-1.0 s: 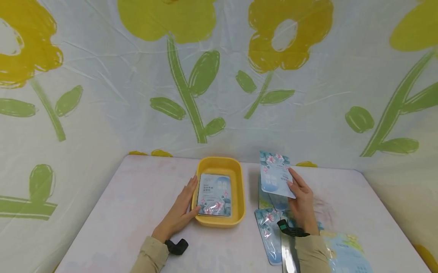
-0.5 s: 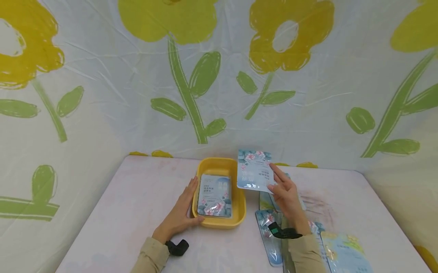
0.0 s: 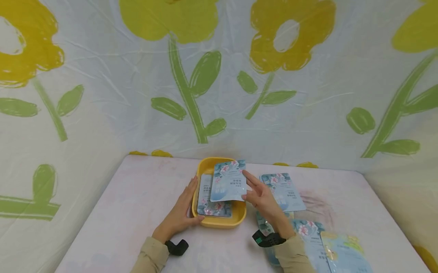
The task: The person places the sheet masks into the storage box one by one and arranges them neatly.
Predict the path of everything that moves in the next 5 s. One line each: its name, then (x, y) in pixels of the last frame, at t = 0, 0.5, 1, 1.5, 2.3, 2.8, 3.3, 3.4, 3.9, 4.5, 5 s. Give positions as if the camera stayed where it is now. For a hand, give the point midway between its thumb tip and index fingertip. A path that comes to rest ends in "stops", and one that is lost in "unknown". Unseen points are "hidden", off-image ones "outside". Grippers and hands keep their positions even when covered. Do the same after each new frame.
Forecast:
blue sheet mask packet with pink flowers: (229, 180) (216, 189) (215, 192) (215, 194) stops
blue sheet mask packet with pink flowers: (283, 192) (283, 192) (283, 192) (283, 192) (283, 192) (283, 192) (283, 192) (283, 192) (290, 196) (292, 199) (292, 198)
right hand: (251, 183) (239, 190) (241, 187) (240, 187) (247, 183) (276, 175) (294, 179) (293, 180) (291, 188) (296, 192) (303, 189)

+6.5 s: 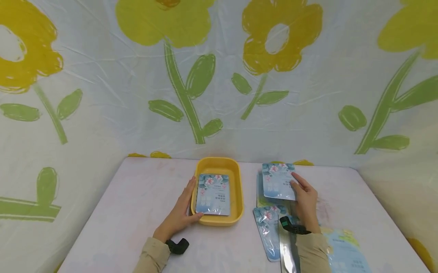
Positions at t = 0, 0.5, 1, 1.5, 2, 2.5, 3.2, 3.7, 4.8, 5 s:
blue sheet mask packet with pink flowers: (279, 181) (266, 172) (239, 172) (217, 186) (213, 190) (212, 192) stops
blue sheet mask packet with yellow flowers: (267, 200) (267, 200) (267, 200) (267, 200) (267, 200) (267, 200) (267, 200) (267, 200) (273, 190) (272, 189)
right hand: (299, 176) (287, 169) (258, 173) (234, 185) (230, 187) (234, 185) (263, 174) (285, 182) stops

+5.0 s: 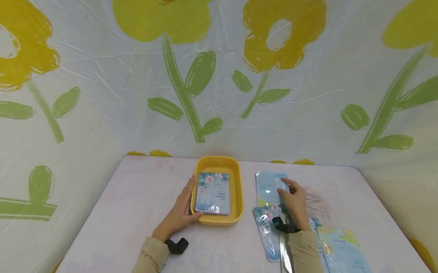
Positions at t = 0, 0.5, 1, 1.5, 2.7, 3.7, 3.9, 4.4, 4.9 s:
blue sheet mask packet with yellow flowers: (272, 190) (275, 185) (284, 183) (282, 182) (267, 173) (231, 178) (222, 183) (213, 189) (212, 189)
right hand: (288, 184) (296, 181) (306, 181) (303, 183) (289, 177) (253, 179) (243, 183) (234, 186) (234, 186)

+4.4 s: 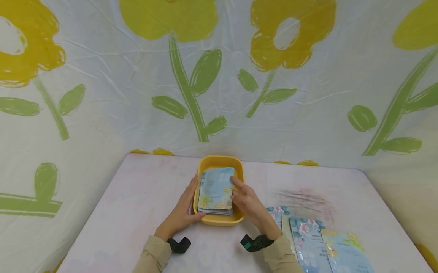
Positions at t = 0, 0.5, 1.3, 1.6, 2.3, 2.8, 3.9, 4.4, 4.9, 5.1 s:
blue sheet mask packet with yellow flowers: (346, 253) (346, 253) (346, 253) (346, 253) (346, 253) (346, 253) hidden (348, 251) (344, 239) (332, 229)
right hand: (238, 187) (237, 186) (247, 180) (264, 179) (336, 201) unknown

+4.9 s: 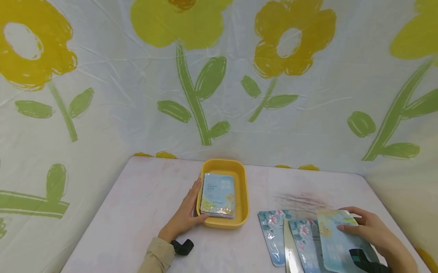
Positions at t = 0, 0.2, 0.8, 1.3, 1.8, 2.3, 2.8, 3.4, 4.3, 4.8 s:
blue sheet mask packet with yellow flowers: (345, 241) (333, 231) (292, 198) (259, 185) (227, 182) (217, 190) (218, 192) stops
right hand: (345, 219) (335, 209) (294, 181) (262, 167) (235, 168) (225, 177) (231, 174) (243, 163) (314, 170) (326, 205)

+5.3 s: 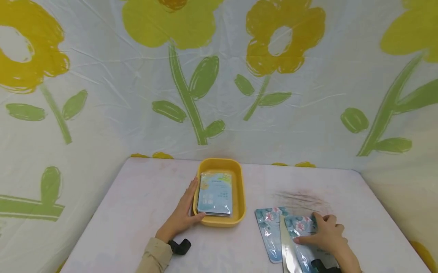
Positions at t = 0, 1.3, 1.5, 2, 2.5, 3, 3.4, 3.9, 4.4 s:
blue sheet mask packet with pink flowers: (311, 243) (316, 243) (315, 243) (315, 239) (306, 222) (290, 206) (273, 196) (253, 189) (227, 189)
right hand: (314, 227) (322, 226) (324, 227) (324, 220) (317, 206) (299, 190) (284, 181) (263, 175) (242, 175)

